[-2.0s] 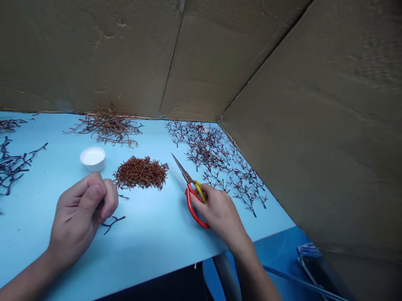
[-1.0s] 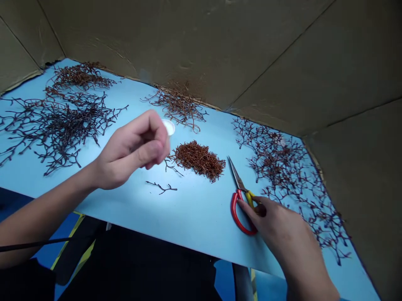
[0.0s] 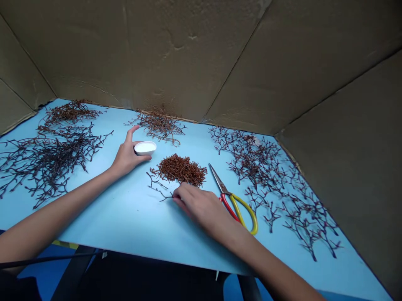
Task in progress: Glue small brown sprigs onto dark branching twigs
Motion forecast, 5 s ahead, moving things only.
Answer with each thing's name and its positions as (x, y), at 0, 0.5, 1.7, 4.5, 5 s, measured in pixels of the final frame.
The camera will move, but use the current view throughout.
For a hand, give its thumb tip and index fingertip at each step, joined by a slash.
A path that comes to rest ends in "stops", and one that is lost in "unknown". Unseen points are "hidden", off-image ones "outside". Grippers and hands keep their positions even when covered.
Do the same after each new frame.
small white glue cup: (145, 150) (169, 176) (176, 179) hidden hidden
dark branching twig: (163, 195) (216, 155) (215, 157) (183, 185) (180, 188)
left hand: (151, 158)/(140, 127) (178, 187)/(164, 142) (180, 193)/(167, 150) unknown
right hand: (176, 197)/(178, 199) (215, 167)/(216, 171) (215, 170)/(214, 173) (189, 191)/(191, 193) (192, 195)/(191, 195)

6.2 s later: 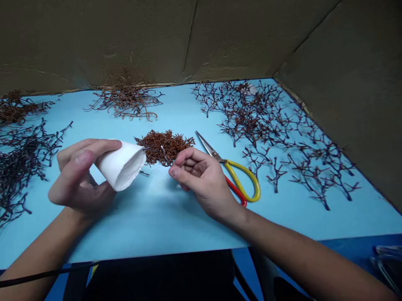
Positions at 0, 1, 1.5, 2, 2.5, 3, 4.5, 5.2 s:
small white glue cup: (122, 165) (129, 168) (130, 169) (125, 164) (127, 168) (127, 169) hidden (106, 142)
dark branching twig: (163, 159) (159, 170) (160, 170) (165, 150) (161, 164) (159, 166) (163, 159) (178, 129)
left hand: (138, 163)/(87, 157) (141, 166)/(108, 159) (137, 165)/(107, 156) (136, 161)/(104, 149) (139, 165)/(102, 151) (136, 164)/(110, 159) unknown
right hand: (165, 171)/(179, 165) (154, 192)/(164, 180) (154, 193)/(166, 181) (167, 169)/(175, 163) (165, 174)/(168, 174) (162, 177)/(165, 178) (164, 171)/(172, 169) (179, 156)/(182, 154)

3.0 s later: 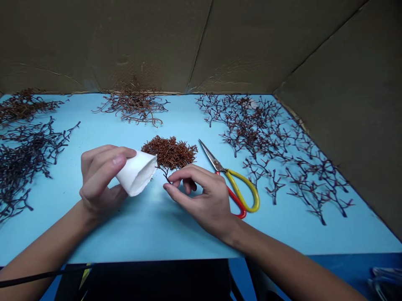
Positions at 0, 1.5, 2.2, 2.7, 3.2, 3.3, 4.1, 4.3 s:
small white glue cup: (136, 172) hidden (113, 144) stops
dark branching twig: (165, 171) (170, 164) (185, 137) (199, 129) (194, 134) (192, 134) (174, 144) (174, 147)
right hand: (167, 182)/(170, 183) (171, 177)/(178, 174) (186, 163)/(188, 161) (198, 152)/(197, 156) (196, 155)/(196, 159) (194, 155)/(195, 159) (182, 161)/(185, 163) (182, 162)/(185, 165)

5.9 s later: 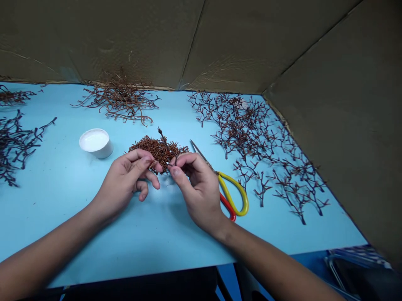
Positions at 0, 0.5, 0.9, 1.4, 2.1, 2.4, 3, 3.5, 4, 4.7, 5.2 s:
dark branching twig: (166, 147) (165, 147) (165, 147) (164, 167) (158, 169) (155, 167) (152, 167) (152, 167) (162, 162) (179, 137) (177, 137)
small brown sprig: hidden (162, 174) (161, 191) (161, 191) (161, 191) (161, 191) (161, 191) (161, 191) (161, 191) (162, 192) (149, 178)
small brown sprig: (155, 163) (160, 168) (154, 166) (158, 171) (160, 176) (159, 174) (158, 174) (158, 175) (163, 170) (187, 151) (186, 151)
left hand: (158, 155)/(155, 162) (160, 161)/(153, 156) (158, 162)/(149, 154) (160, 167)/(150, 158) (161, 169)/(155, 160) (160, 171)/(155, 159) (160, 172)/(155, 160) (161, 174)/(156, 163) (158, 168)/(155, 153) (161, 188)/(161, 189) (154, 173)/(151, 182)
right hand: (172, 166)/(175, 168) (172, 166)/(176, 168) (171, 166)/(175, 168) (167, 180)/(175, 182) (164, 181)/(171, 183) (162, 182)/(168, 183) (161, 181)/(167, 182) (160, 182)/(165, 183) (165, 172)/(171, 174) (186, 153)/(183, 161) (188, 155)/(185, 163)

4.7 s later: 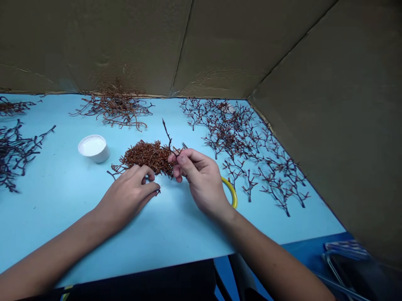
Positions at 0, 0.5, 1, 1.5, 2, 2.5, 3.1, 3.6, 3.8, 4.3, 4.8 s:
dark branching twig: (169, 140) (167, 139) (159, 175) (156, 174) (157, 173) (163, 154) (161, 155) (160, 155) (161, 156) (155, 154) (157, 155)
small brown sprig: (157, 191) (143, 176) (144, 179) (145, 178) (144, 178) hidden hidden hidden hidden hidden hidden
left hand: (155, 188)/(156, 189) (147, 172)/(145, 180) (146, 177)/(142, 184) (148, 177)/(141, 183) (147, 177)/(142, 182) (144, 169)/(148, 155) (136, 167)/(135, 167) (134, 164)/(132, 164) (134, 159)/(133, 164) (132, 150)/(132, 155) (131, 151)/(131, 160)
right hand: (175, 153)/(174, 161) (176, 155)/(175, 163) (170, 176)/(170, 182) (169, 174)/(168, 180) (167, 175)/(167, 180) (175, 162)/(174, 167) (174, 157)/(172, 151) (173, 156)/(172, 152) (175, 157)/(174, 153) (170, 159)/(169, 154) (169, 159)/(169, 155)

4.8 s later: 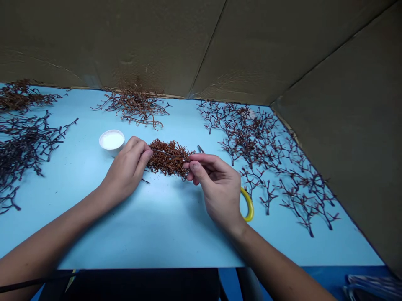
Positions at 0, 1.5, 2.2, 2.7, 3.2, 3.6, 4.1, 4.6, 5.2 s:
dark branching twig: (176, 156) (174, 154) (180, 156) (177, 160) (177, 163) (175, 169) (172, 168) stops
small brown sprig: hidden (151, 158) (160, 168) (165, 180) (170, 187) (165, 171) (165, 169) (164, 169) (165, 172)
left hand: (149, 149)/(148, 158) (154, 153)/(152, 163) (159, 158)/(159, 170) (167, 169)/(166, 180) (170, 175)/(165, 182) (163, 167)/(161, 170) (162, 165)/(160, 168) (162, 166)/(161, 169) (165, 168)/(164, 170)
right hand: (189, 160)/(187, 157) (195, 160)/(194, 157) (200, 160)/(199, 156) (198, 166)/(199, 161) (198, 171)/(197, 166) (194, 179)/(194, 174) (191, 177)/(186, 172) (188, 177)/(174, 169) (189, 175)/(176, 168)

